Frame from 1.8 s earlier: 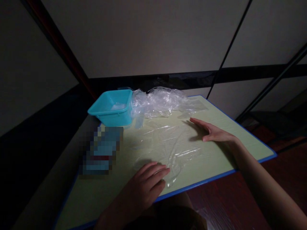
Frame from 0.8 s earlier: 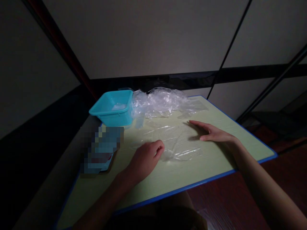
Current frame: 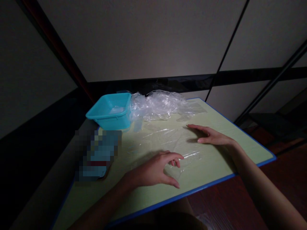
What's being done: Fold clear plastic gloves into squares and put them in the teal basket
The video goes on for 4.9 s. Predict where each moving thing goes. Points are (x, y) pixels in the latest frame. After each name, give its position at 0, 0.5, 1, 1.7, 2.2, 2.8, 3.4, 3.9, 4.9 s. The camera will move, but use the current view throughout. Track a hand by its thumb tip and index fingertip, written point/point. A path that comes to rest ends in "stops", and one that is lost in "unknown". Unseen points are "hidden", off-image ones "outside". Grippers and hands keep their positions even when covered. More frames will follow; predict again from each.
clear plastic glove: (169, 144) (167, 143) (166, 142) (167, 143) (164, 143) (165, 141) (166, 142) (165, 144) (161, 145)
left hand: (178, 186)/(183, 164) (174, 164)/(174, 168) (164, 148)/(163, 151) (159, 147)/(160, 141) (155, 145)/(161, 144) (179, 174)/(170, 150) (176, 174)/(171, 151) (175, 183)/(170, 156) (157, 171)/(157, 150)
right hand: (197, 142)/(188, 126) (195, 139)/(188, 126) (196, 145)/(187, 132) (192, 149)/(184, 138) (178, 186)/(167, 155) (174, 184)/(169, 151) (187, 170)/(186, 143) (194, 161)/(192, 138) (162, 150)/(155, 137)

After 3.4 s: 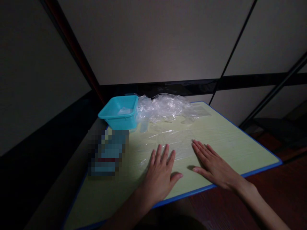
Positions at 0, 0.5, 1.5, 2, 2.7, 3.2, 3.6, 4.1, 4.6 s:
clear plastic glove: (171, 142) (170, 144) (167, 145) (168, 145) (168, 146) (168, 150) stops
left hand: (182, 174)/(176, 151) (180, 182)/(175, 156) (162, 170)/(163, 150) (151, 126)/(155, 124) (151, 126)/(154, 127) (151, 140)/(156, 143) (151, 147)/(156, 147) (163, 154)/(162, 139) (163, 156)/(162, 140)
right hand: (192, 170)/(191, 144) (199, 162)/(197, 139) (168, 150)/(161, 137) (186, 119)/(183, 118) (185, 120)/(183, 119) (177, 138)/(168, 135) (175, 141)/(166, 139) (169, 149)/(161, 139) (175, 144)/(168, 136)

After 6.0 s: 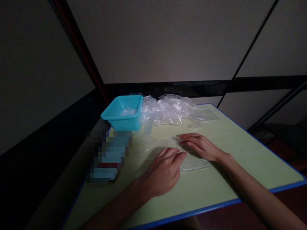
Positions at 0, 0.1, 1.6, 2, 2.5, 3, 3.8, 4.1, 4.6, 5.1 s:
clear plastic glove: (171, 152) (171, 152) (177, 166) (179, 166) (178, 167) (179, 166) (181, 170) (180, 170) (178, 171) (177, 152)
left hand: (176, 166)/(186, 157) (185, 175)/(193, 161) (204, 227)/(213, 204) (200, 217)/(209, 204) (154, 145)/(161, 139) (168, 141)/(175, 151) (167, 142)/(174, 152) (166, 141)/(174, 151) (168, 143)/(173, 152) (162, 139)/(173, 151)
right hand: (187, 145)/(179, 144) (187, 144)/(179, 144) (182, 149)/(173, 143) (187, 139)/(182, 138) (185, 140)/(179, 136) (184, 138)/(183, 147) (189, 172)/(184, 168) (205, 212)/(191, 190) (204, 195)/(203, 204) (194, 146)/(196, 149)

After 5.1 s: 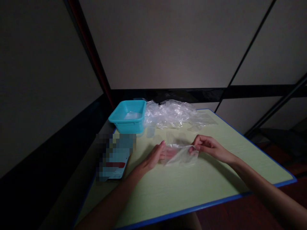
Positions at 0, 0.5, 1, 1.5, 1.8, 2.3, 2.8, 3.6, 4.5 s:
clear plastic glove: (179, 153) (178, 145) (176, 146) (177, 149) stops
left hand: (165, 140)/(175, 152) (172, 145)/(175, 148) (167, 141)/(172, 140) (168, 142)/(173, 142) (172, 153)/(170, 140) (171, 161)/(172, 138) (164, 143)/(166, 132) (166, 142)/(160, 137) (166, 143)/(164, 132)
right hand: (195, 147)/(196, 149) (192, 138)/(188, 135) (189, 149)/(190, 149) (188, 149)/(192, 151) (188, 151)/(189, 149) (188, 149)/(185, 137) (188, 151)/(183, 139) stops

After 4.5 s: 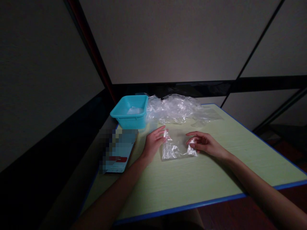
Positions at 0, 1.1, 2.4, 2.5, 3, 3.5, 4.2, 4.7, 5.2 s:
left hand: (168, 138)/(166, 127) (164, 144)/(162, 131) (162, 137)/(162, 127) (162, 137)/(163, 127) (161, 135)/(163, 127) (160, 145)/(163, 140) (170, 174)/(170, 158) (170, 174)/(168, 156) (169, 173)/(166, 155)
right hand: (190, 146)/(186, 136) (192, 147)/(189, 135) (191, 146)/(189, 135) (192, 146)/(189, 135) (192, 146)/(190, 135) (196, 144)/(194, 141) unknown

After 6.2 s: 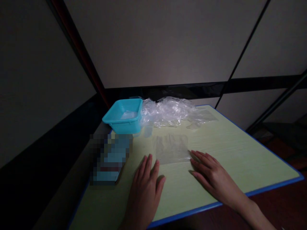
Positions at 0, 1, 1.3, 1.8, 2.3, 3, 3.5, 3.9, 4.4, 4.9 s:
clear plastic glove: (173, 149) (173, 158) (173, 158) (173, 158) (175, 153) (175, 153) (175, 152) (177, 155) (178, 161) (187, 188)
left hand: (161, 177)/(159, 162) (169, 183)/(161, 162) (169, 184)/(160, 162) (169, 185)/(159, 159) (160, 176)/(158, 161) (161, 179)/(166, 167) (161, 179)/(165, 168) (160, 174)/(164, 169) (157, 167)/(160, 170) (155, 164)/(154, 167)
right hand: (194, 173)/(189, 163) (182, 209)/(170, 187) (178, 209)/(169, 186) (182, 210)/(170, 186) (200, 181)/(190, 168) (195, 169)/(190, 168) (195, 166)/(187, 164) (199, 172)/(186, 168) (206, 168)/(194, 164) (214, 165)/(206, 165)

